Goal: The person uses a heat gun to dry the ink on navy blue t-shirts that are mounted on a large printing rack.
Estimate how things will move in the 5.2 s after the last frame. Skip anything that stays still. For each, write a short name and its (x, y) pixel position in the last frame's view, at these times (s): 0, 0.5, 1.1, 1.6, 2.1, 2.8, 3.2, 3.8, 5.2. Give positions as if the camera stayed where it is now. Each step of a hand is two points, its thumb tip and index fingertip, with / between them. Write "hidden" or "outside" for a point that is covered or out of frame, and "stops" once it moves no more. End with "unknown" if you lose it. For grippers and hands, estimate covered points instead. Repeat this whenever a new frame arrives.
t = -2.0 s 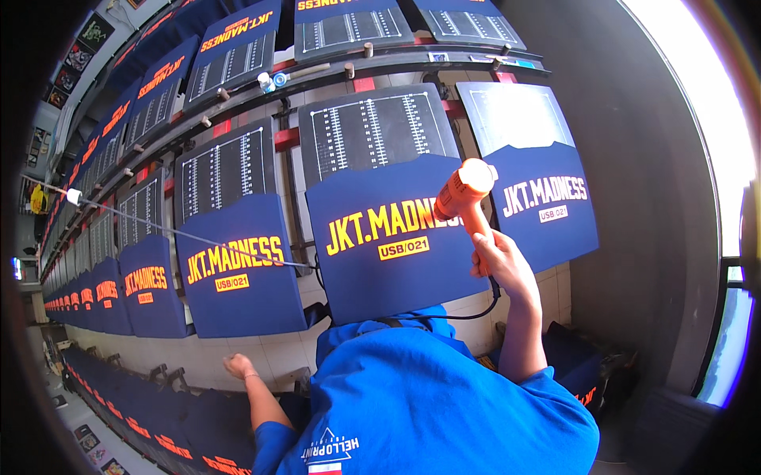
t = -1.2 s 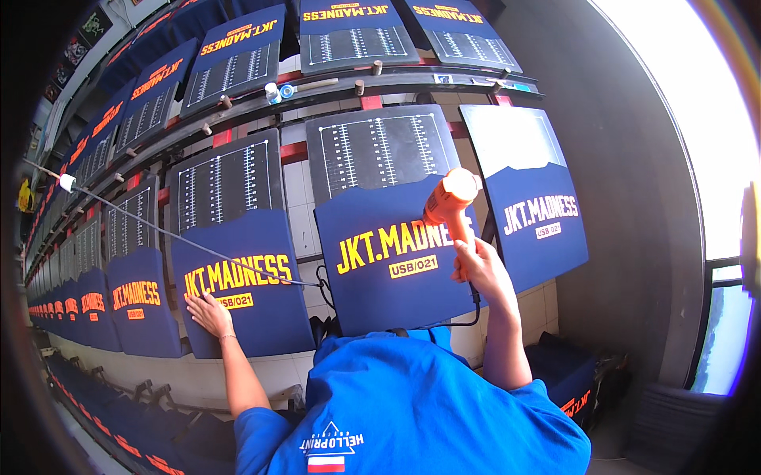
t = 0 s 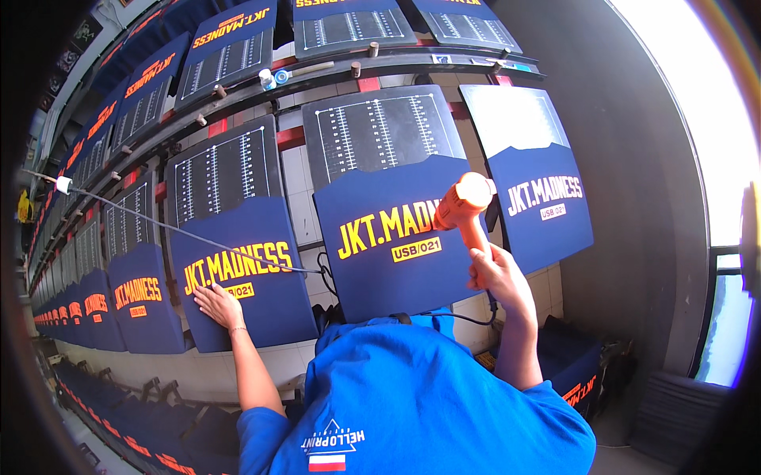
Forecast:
orange heat gun: (465, 209) (469, 213) (451, 213) (443, 198) (437, 182) (455, 204) (438, 214) (426, 180) (424, 189)
left hand: (214, 284)/(197, 287) (261, 272)/(239, 262) (281, 265)/(261, 249) (213, 277)/(196, 276) unknown
right hand: (474, 249)/(471, 257) (476, 254)/(472, 261) (462, 256)/(460, 262) (454, 238)/(453, 248) (447, 222)/(448, 233) (466, 246)/(464, 255) (454, 256)/(453, 266) (440, 219)/(441, 231) (441, 232)/(443, 242)

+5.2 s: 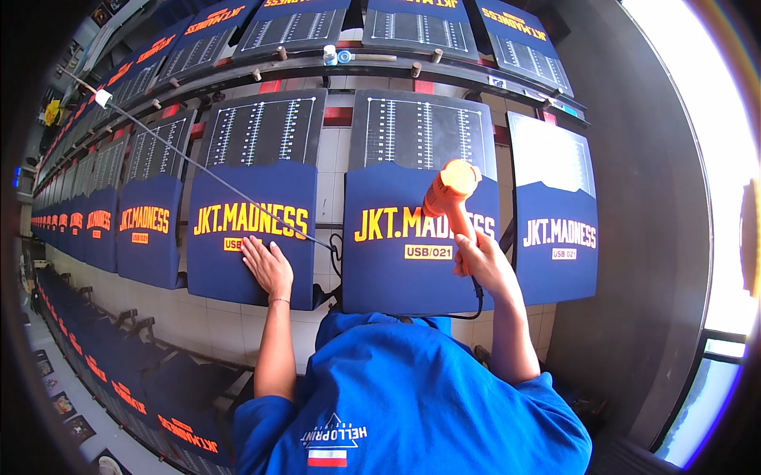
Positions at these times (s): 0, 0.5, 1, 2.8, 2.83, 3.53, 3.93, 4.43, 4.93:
orange heat gun: (452, 196) (437, 213) (442, 187) (435, 183) (434, 184) (428, 215) (420, 216) (405, 208) (403, 186)
left hand: (269, 241)/(247, 234) (247, 236)/(226, 236) (287, 233)/(268, 219) (248, 252)/(229, 247) (245, 251)/(226, 247) (257, 254)/(237, 248) (246, 246)/(226, 246) (277, 249)/(253, 244) (286, 221)/(267, 208)
right hand: (458, 239)/(457, 250) (456, 253)/(457, 264) (455, 228)/(456, 239) (449, 226)/(450, 237) (448, 229)/(450, 239) (451, 253)/(450, 262) (439, 259)/(440, 266) (428, 252)/(431, 259) (423, 225)/(429, 238)

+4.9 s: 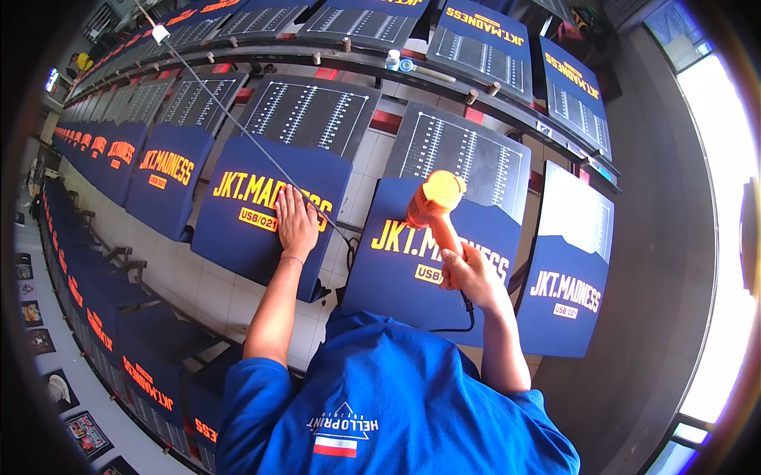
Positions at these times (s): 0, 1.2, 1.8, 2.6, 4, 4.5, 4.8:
orange heat gun: (436, 205) (410, 202) (405, 227) (392, 226) (407, 196) (389, 224) (394, 222)
left hand: (309, 207)/(293, 189) (265, 212)/(247, 201) unknown
right hand: (446, 249)/(446, 262) (420, 246)/(423, 260) (413, 274)/(414, 282) (402, 274)/(405, 284) (412, 241)/(414, 252) (399, 273)/(403, 282) (406, 269)/(408, 278)

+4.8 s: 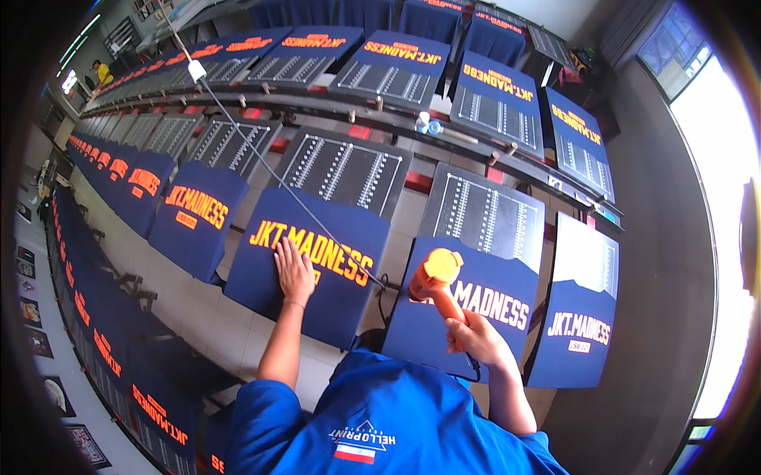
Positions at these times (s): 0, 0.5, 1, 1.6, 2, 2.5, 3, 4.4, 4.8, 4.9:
orange heat gun: (436, 278) (455, 288) (496, 315) (490, 311) (489, 311) (491, 313) (501, 315) (521, 323) (522, 330) (523, 331)
left hand: (303, 255)/(288, 239) (327, 270)/(315, 250) (496, 456)/(496, 443) outside (331, 334)/(334, 322) (327, 318)/(318, 305) (335, 316)/(324, 302) unknown
right hand: (448, 318)/(448, 327) (462, 335)/(462, 334) (495, 363)/(493, 362) (493, 359)/(493, 357) (492, 356)/(493, 354) (492, 358)/(492, 358) (497, 360)/(496, 360) (507, 364)/(506, 364) (508, 371)/(506, 370) (508, 372)/(506, 371)

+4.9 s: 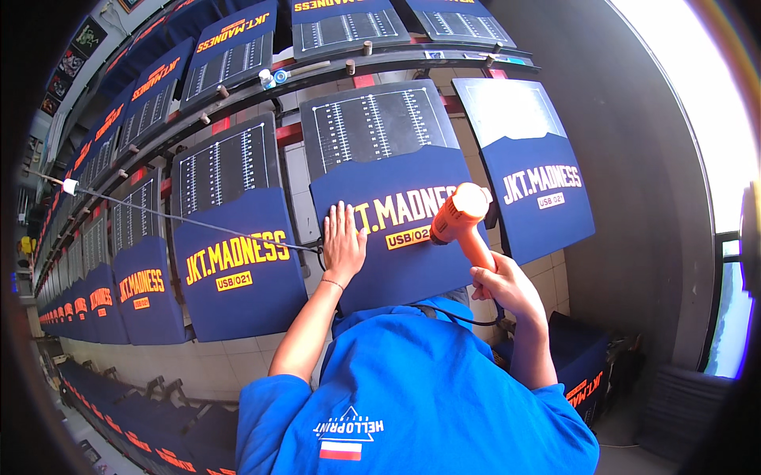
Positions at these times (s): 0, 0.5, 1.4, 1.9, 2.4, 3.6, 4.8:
orange heat gun: (464, 218) (446, 213) (400, 218) (467, 211) (596, 187) (613, 160) (605, 159)
grey power cord: (202, 224) (202, 224) (202, 224) (202, 224) (226, 349) (446, 286) (460, 276)
right hand: (471, 270)/(471, 269) (454, 266)/(456, 265) (421, 276)/(424, 271) (475, 258)/(464, 256) (587, 217)/(583, 214) (617, 182)/(611, 187) (612, 183)/(605, 186)

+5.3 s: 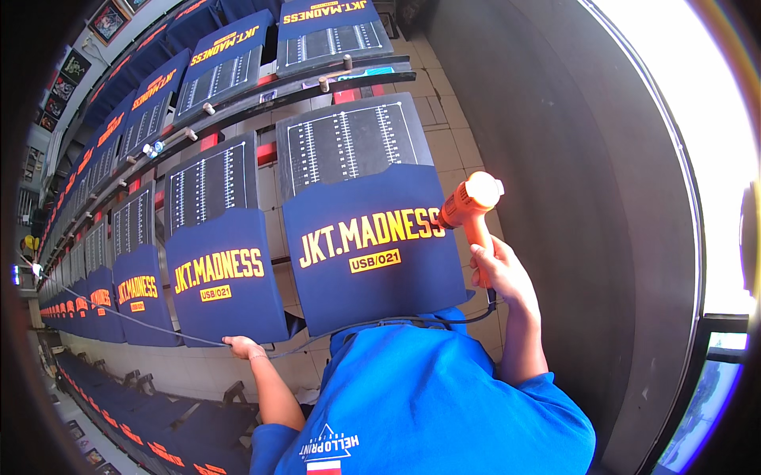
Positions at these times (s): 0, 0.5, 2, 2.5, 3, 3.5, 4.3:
orange heat gun: (472, 205) (475, 219) (451, 204) (443, 192) (442, 188) (424, 191) (423, 202)
grey power cord: (214, 343) (216, 343) (215, 345) (207, 327) (197, 299) (183, 317) (182, 306)
left hand: (222, 337)/(237, 338) (221, 337)/(238, 336) (220, 338)/(235, 338) (266, 334)/(282, 341) (287, 311)/(299, 321) (301, 331)/(304, 322) (281, 337)/(279, 352)
right hand: (473, 246)/(472, 249) (477, 261)/(475, 263) (453, 249)/(454, 250) (441, 234)/(444, 239) (436, 228)/(439, 231) (419, 232)/(422, 235) (416, 245)/(420, 246)

